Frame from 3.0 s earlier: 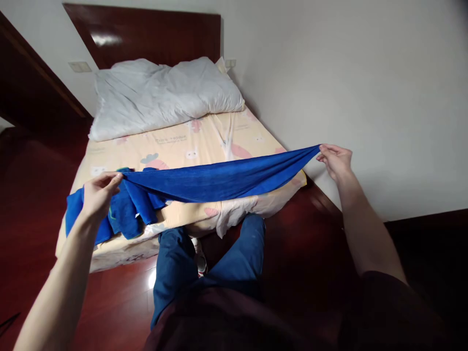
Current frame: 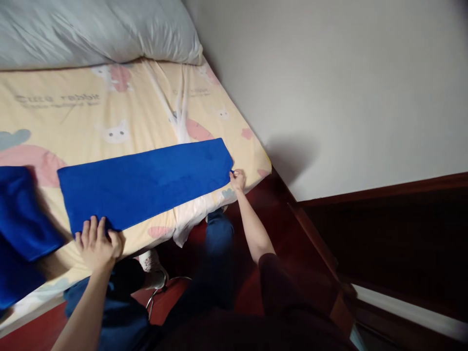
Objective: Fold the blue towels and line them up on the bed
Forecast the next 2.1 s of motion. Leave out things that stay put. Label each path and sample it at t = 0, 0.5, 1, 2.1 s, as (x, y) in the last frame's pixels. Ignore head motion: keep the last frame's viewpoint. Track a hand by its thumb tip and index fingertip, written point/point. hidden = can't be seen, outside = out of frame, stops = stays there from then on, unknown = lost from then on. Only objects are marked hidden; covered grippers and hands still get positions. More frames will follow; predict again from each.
right hand: (233, 173)/(233, 171) (212, 178)/(213, 168) (219, 174)/(222, 165) (205, 197)/(204, 191)

